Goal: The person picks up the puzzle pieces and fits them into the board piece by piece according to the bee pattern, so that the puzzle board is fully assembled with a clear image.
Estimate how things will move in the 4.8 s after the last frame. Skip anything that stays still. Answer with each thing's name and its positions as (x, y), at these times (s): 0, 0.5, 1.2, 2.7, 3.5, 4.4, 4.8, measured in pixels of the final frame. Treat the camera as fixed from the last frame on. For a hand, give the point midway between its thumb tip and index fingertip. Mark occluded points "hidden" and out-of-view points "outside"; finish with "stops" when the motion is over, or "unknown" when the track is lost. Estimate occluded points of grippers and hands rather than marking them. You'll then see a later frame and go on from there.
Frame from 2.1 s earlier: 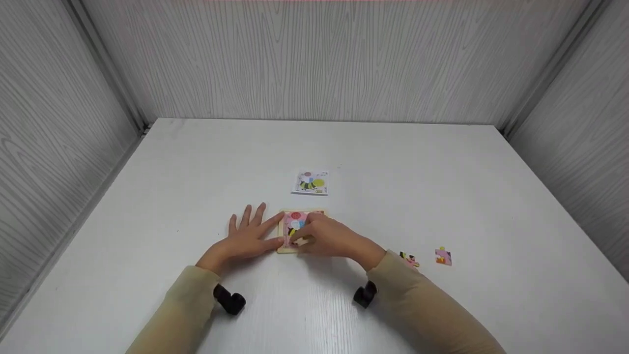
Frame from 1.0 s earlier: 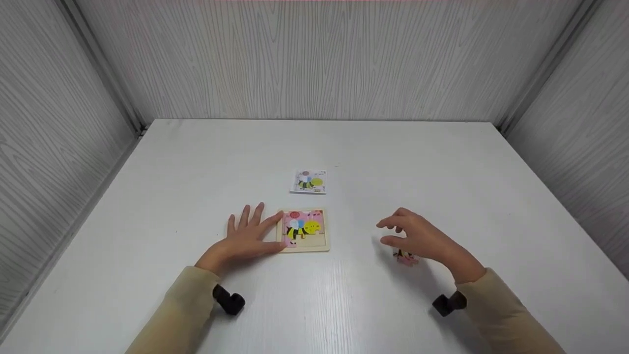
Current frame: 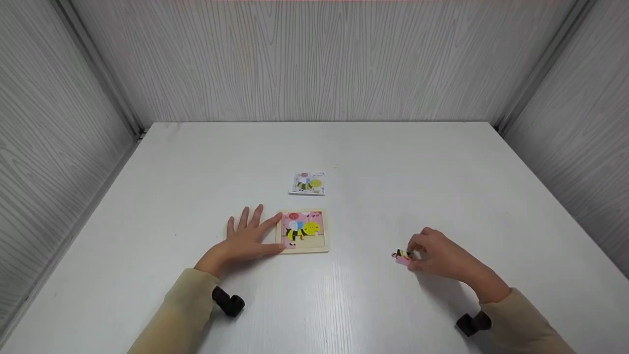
pink puzzle piece with black and yellow bee stripes: (403, 258) (399, 256) (379, 248) (308, 242) (303, 242) stops
right hand: (405, 257) (402, 254) (381, 246) (311, 237) (303, 238) (295, 238) (295, 238)

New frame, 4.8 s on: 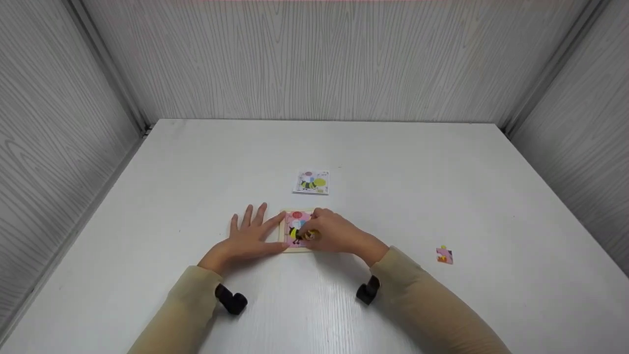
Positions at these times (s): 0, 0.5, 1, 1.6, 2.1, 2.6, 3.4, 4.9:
right hand: (298, 237) (300, 246) (307, 247) (319, 240) (351, 233) (389, 228) (440, 242) (442, 250)

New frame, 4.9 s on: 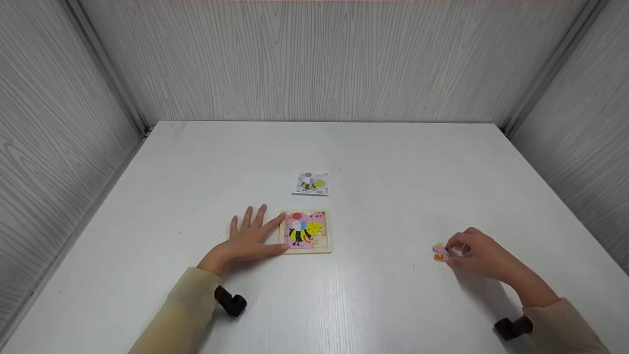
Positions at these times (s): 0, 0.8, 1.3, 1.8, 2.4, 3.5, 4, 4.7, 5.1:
pink puzzle piece with orange honey pot: (441, 254) (420, 238) (392, 232) (358, 230) (328, 234) (320, 242) stops
right hand: (442, 251) (421, 236) (395, 230) (362, 228) (330, 231) (320, 236) stops

